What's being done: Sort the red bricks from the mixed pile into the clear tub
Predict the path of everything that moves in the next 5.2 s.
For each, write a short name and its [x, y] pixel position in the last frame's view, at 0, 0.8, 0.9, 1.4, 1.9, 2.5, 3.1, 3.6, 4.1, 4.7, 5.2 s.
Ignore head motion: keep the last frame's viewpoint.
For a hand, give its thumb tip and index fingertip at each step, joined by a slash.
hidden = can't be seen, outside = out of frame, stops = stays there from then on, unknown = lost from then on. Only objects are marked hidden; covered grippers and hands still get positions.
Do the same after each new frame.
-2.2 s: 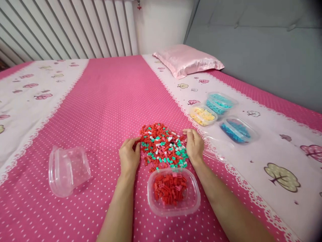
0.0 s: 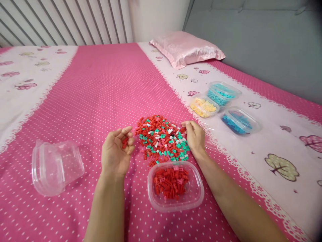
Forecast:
handful of red bricks: [125, 143] [131, 143] [131, 143] [135, 143] [131, 144] [132, 142] [134, 140] hidden hidden [132, 146] [134, 141]
left hand: [123, 131]/[131, 129] [146, 141]/[144, 142] [147, 139]/[144, 141] [135, 135]/[137, 133] [144, 141]/[143, 140] [141, 145]/[141, 146] [129, 137]/[134, 132] [149, 140]/[146, 139] [148, 142]/[147, 141] [143, 135]/[136, 138] [134, 134]/[134, 131]

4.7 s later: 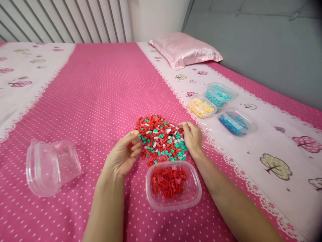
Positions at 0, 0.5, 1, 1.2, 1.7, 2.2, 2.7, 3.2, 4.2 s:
handful of red bricks: [130, 146] [132, 140] hidden hidden hidden [135, 142] [134, 144] [133, 142] [132, 138]
left hand: [141, 135]/[134, 137] [132, 134]/[133, 131] [154, 144]/[147, 146] [154, 144]/[149, 147] [152, 141]/[148, 144] [138, 136]/[137, 135] [135, 129]/[140, 133] [153, 137]/[149, 132] [147, 131]/[143, 129]

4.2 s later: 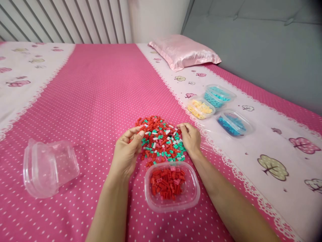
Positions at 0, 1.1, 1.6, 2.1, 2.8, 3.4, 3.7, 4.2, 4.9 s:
handful of red bricks: [131, 139] hidden hidden [133, 142] [129, 144] hidden hidden hidden [126, 142]
left hand: [146, 132]/[143, 130] [152, 140]/[150, 135] [152, 142]/[150, 139] [151, 136]/[146, 137] [132, 131]/[134, 133] [146, 139]/[146, 136] [147, 139]/[146, 135] [149, 137]/[148, 134] [120, 127]/[127, 132]

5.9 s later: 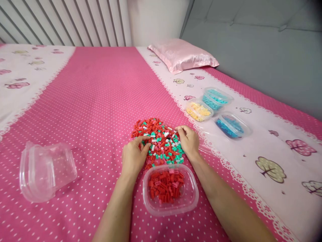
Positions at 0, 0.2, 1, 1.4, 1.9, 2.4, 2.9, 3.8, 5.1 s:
handful of red bricks: [133, 145] [134, 146] [140, 154] hidden hidden hidden hidden hidden hidden
small bunch of red and pink bricks: hidden hidden hidden hidden hidden hidden hidden [160, 145] [152, 146]
left hand: [149, 143]/[149, 140] [151, 143]/[149, 141] [135, 137]/[144, 138] [191, 167]/[206, 181] [151, 155]/[155, 146] [125, 139]/[127, 136] [125, 139]/[126, 136] [143, 131]/[163, 132] [139, 133]/[155, 131]
right hand: [179, 127]/[175, 130] [179, 127]/[175, 130] [179, 127]/[175, 130] [179, 127]/[176, 129] [185, 127]/[180, 127] [180, 132]/[176, 130] [179, 134]/[176, 134] [166, 139]/[159, 133] [184, 134]/[181, 130]

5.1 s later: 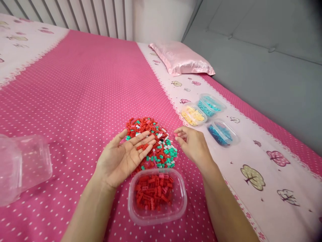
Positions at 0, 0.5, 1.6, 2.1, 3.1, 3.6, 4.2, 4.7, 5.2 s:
right hand: [178, 138]/[175, 133] [174, 133]/[168, 123] [175, 146]/[169, 144] [174, 146]/[169, 143] [170, 133]/[168, 123] [169, 146]/[164, 142] [167, 142]/[162, 139] [173, 140]/[168, 139] [164, 138]/[157, 129]

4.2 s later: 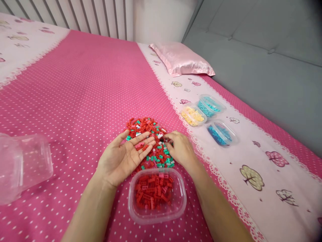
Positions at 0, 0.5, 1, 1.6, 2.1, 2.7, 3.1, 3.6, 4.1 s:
pile of mixed red, green and white bricks: [151, 143] [151, 143] [151, 143] [151, 143] [151, 143] [146, 135] [148, 138] stops
left hand: [134, 134]/[148, 132] [134, 134]/[149, 133] [135, 133]/[152, 133] [117, 133]/[119, 134] [124, 196]/[127, 202] [142, 166]/[149, 156] [134, 159]/[131, 163] [137, 159]/[128, 165] [136, 143]/[132, 144]
right hand: [167, 142]/[162, 139] [172, 140]/[168, 139] [164, 138]/[157, 129] [168, 134]/[169, 136] [174, 178]/[170, 184] [159, 161]/[147, 153] [166, 139]/[161, 134] [174, 131]/[174, 128] [171, 132]/[170, 132]

